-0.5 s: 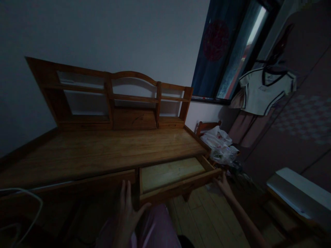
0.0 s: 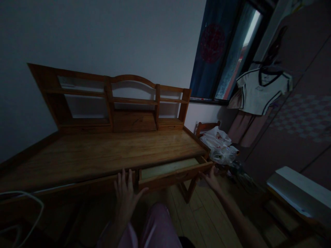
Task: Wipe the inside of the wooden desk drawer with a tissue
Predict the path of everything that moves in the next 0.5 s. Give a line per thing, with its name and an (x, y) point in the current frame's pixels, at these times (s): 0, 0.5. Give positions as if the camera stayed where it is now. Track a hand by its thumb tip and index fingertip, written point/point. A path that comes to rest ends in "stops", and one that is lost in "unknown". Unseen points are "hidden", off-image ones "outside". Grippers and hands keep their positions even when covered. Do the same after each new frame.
left hand: (148, 186)/(130, 171) (146, 176)/(131, 164)

